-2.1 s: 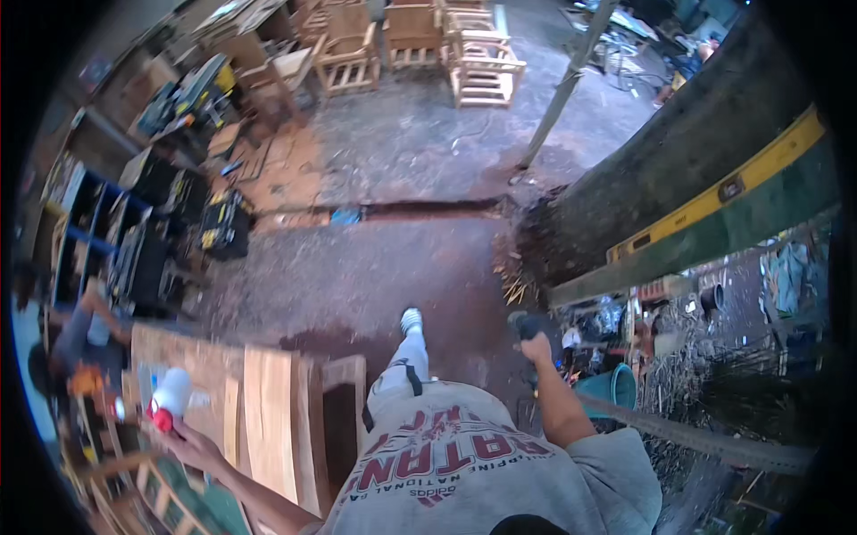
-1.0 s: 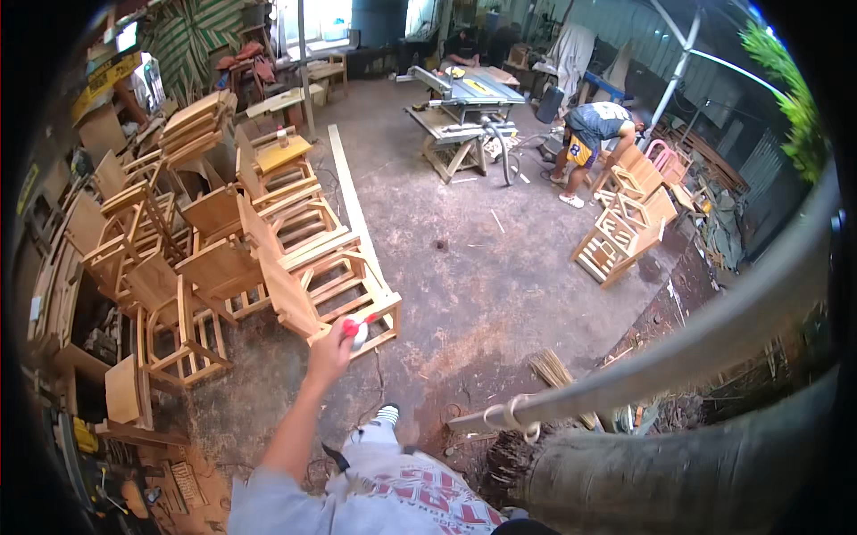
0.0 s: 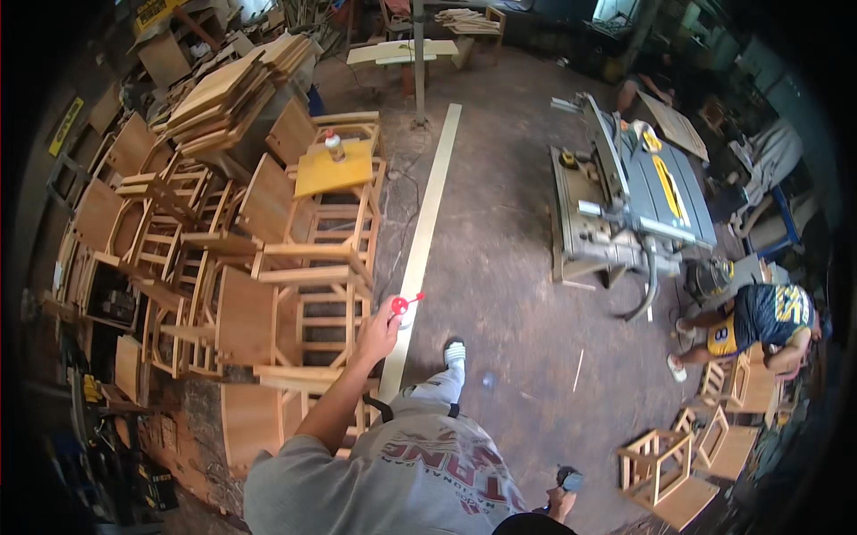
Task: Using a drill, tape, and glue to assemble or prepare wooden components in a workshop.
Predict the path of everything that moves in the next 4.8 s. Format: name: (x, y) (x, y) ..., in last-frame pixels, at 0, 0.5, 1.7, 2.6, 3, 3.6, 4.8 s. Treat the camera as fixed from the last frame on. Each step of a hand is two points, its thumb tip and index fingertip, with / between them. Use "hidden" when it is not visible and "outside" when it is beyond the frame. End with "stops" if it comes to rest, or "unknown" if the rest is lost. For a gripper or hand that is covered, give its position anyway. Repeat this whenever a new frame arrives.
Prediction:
white glue bottle with red cap: (403, 309) (453, 96) (468, 16) (471, 19) (468, 22) stops
cordless drill: (569, 480) (545, 190) (539, 65) (529, 33) (525, 31) (520, 31) (526, 38)
left hand: (398, 318)/(397, 299) (447, 98)/(445, 89) (467, 14)/(464, 13) (470, 18)/(466, 17) (469, 21)/(465, 21) (467, 23)/(463, 22) (459, 29)/(461, 29)
right hand: (546, 491)/(552, 491) (541, 198)/(547, 196) (536, 65)/(541, 68) (525, 32)/(527, 34) (524, 29)/(527, 32) (518, 28)/(522, 32) (527, 37)/(528, 40)

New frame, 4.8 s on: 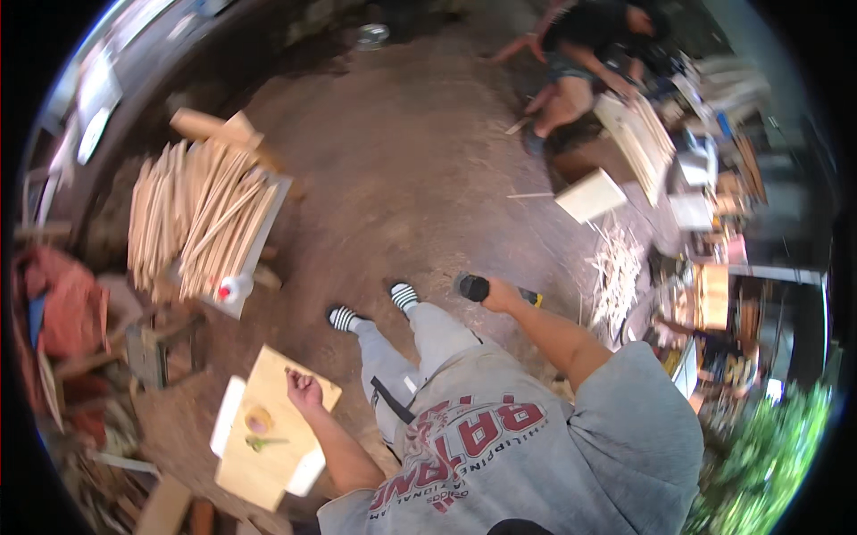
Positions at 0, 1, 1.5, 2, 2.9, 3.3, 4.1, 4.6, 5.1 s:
cordless drill: (474, 288) (277, 450) (252, 442) (255, 429) (267, 417) (294, 425) (305, 435) stops
small screw: hidden hidden hidden hidden (299, 432) (306, 421) (314, 417) (313, 443) (313, 443)
left hand: (284, 371)/(285, 365) (298, 464)/(294, 461) (293, 463)/(290, 460) (296, 445)/(296, 444) (298, 430)/(296, 428) (307, 420)/(303, 419) (314, 416)/(312, 416) (321, 409)/(324, 403) (317, 405)/(320, 398)
right hand: (484, 299)/(480, 286) (290, 456)/(277, 450) (267, 448)/(257, 439) (267, 433)/(259, 426) (281, 421)/(274, 415) (293, 422)/(288, 426) (300, 432)/(296, 434) stops

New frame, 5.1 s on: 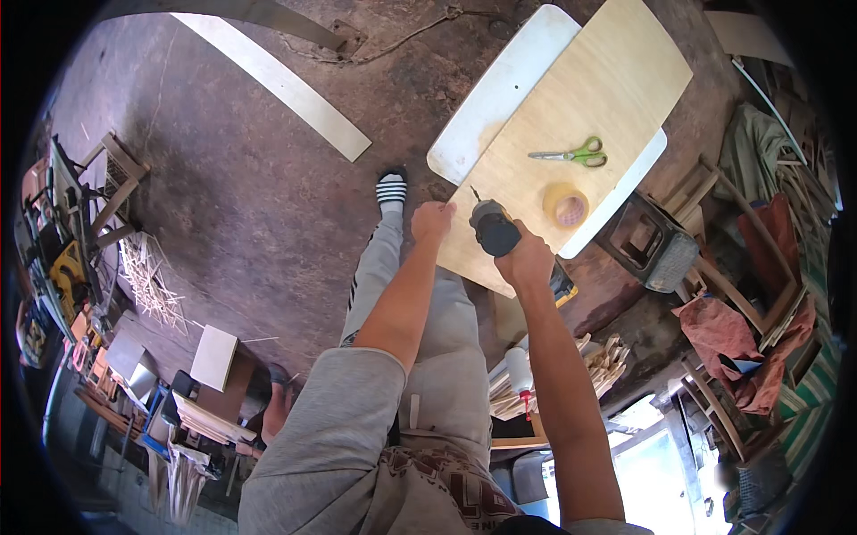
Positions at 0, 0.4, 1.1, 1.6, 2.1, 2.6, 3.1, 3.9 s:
cordless drill: (494, 230) (492, 232) (513, 229) (516, 231) (492, 231) (497, 221) stops
left hand: (453, 206)/(446, 209) (452, 206)/(445, 209) (473, 183)/(480, 189) (473, 187)/(475, 188) (469, 189)/(471, 195) (472, 186)/(474, 189) stops
right hand: (500, 249)/(510, 231) (498, 246)/(509, 230) (505, 252)/(516, 246) (506, 253)/(517, 247) (500, 253)/(506, 228) stops

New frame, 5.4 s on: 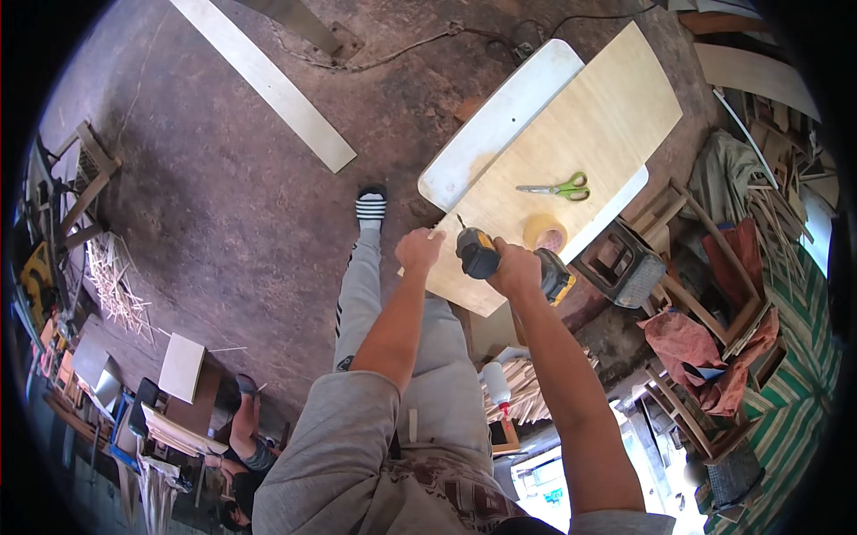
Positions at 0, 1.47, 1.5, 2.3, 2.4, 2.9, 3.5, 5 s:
cordless drill: (479, 254) (508, 321) (508, 316) (584, 269) (591, 269) (630, 219) (646, 192) (663, 181)
small screw: (457, 215) (510, 241) (510, 241) hidden hidden hidden hidden hidden
small screw: hidden (440, 203) (447, 192) (536, 138) (548, 137) (589, 152) (596, 159) (635, 155)
left hand: (444, 235)/(429, 237) (476, 202)/(477, 193) (490, 194)/(489, 184) (605, 145)/(603, 139) (618, 147)/(618, 142) (627, 163)/(621, 171) (626, 160)/(620, 168) (582, 160)/(607, 137)
right hand: (492, 267)/(496, 249) (498, 333)/(510, 320) (499, 330)/(513, 317) (568, 263)/(576, 257) (574, 262)/(585, 254) (625, 210)/(625, 216) (642, 195)/(636, 203) (664, 194)/(659, 197)

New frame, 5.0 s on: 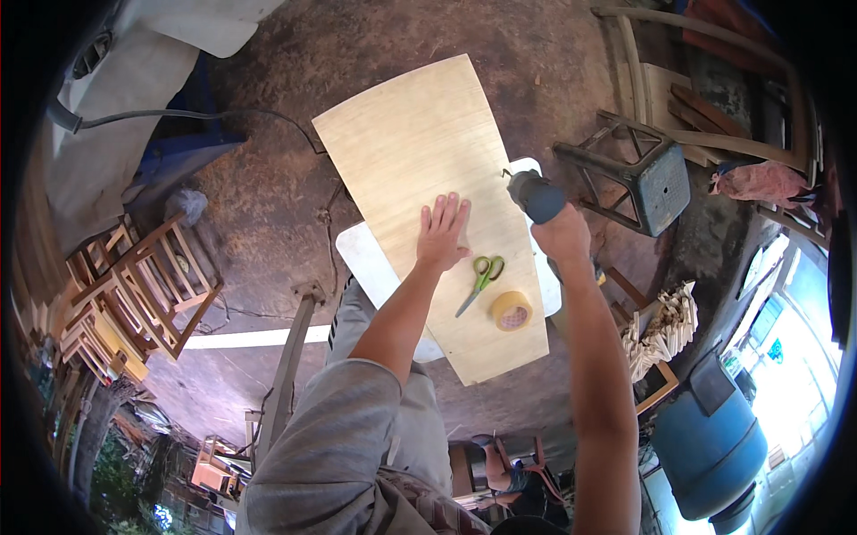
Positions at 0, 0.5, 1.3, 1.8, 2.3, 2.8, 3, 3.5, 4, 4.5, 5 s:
cordless drill: (537, 198) (572, 245) (561, 228) (553, 220) (551, 216) (553, 210) (544, 203) (543, 214) (538, 212) (537, 206) (530, 238)
small screw: (503, 173) (505, 174) (516, 185) (512, 187) (516, 186) (512, 181) (508, 172) (508, 178) (506, 178) (503, 175) hidden
left hand: (470, 252)/(465, 201) (492, 200)/(492, 195) (512, 178)/(517, 181) (510, 179)/(517, 185) (512, 176)/(519, 184) (500, 227)/(496, 203) (495, 239)/(493, 196) unknown
right hand: (545, 224)/(551, 217) (552, 264)/(559, 247) (551, 253)/(553, 231) (549, 242)/(559, 234) (551, 239)/(560, 235) (556, 234)/(563, 227) (552, 228)/(558, 218) (552, 235)/(557, 208) (550, 230)/(554, 204) (548, 221)/(550, 197) (529, 272)/(533, 254)

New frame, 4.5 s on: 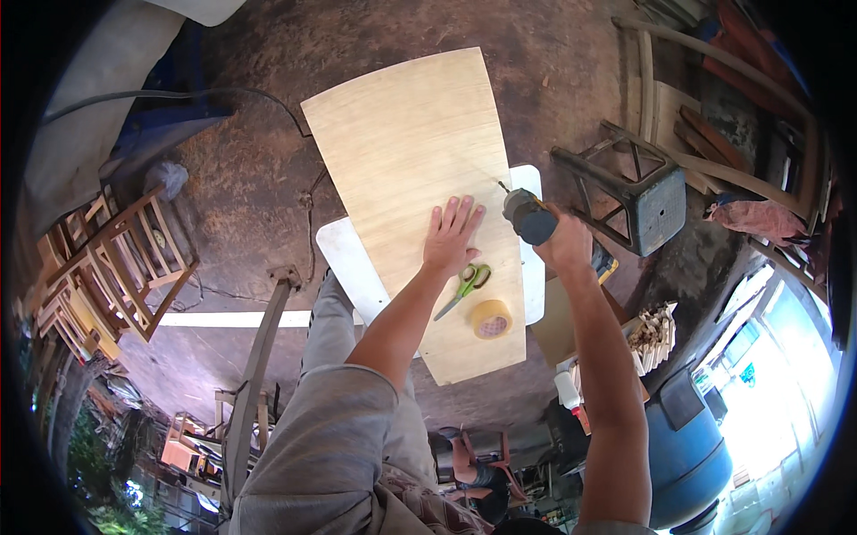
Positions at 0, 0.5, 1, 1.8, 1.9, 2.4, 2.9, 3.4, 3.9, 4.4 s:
cordless drill: (530, 218) (520, 252) (463, 392) (242, 425) (211, 414) (115, 398) (81, 378) (60, 364) (37, 331) hidden
left hand: (479, 255)/(481, 208) (387, 310)/(376, 280) (294, 470)/(292, 462) (194, 463)/(193, 455) (181, 462)/(180, 455) (200, 450)/(206, 451) (146, 441)/(151, 442) (96, 403)/(99, 402) (44, 351)/(45, 347) (45, 357)/(46, 355)
right hand: (540, 235)/(545, 210) (515, 286)/(520, 267) (461, 402)/(469, 397) (251, 433)/(255, 428) (222, 423)/(224, 419) (117, 403)/(114, 395) (111, 391)/(110, 386) (64, 369)/(62, 364) (50, 356)/(50, 353) unknown

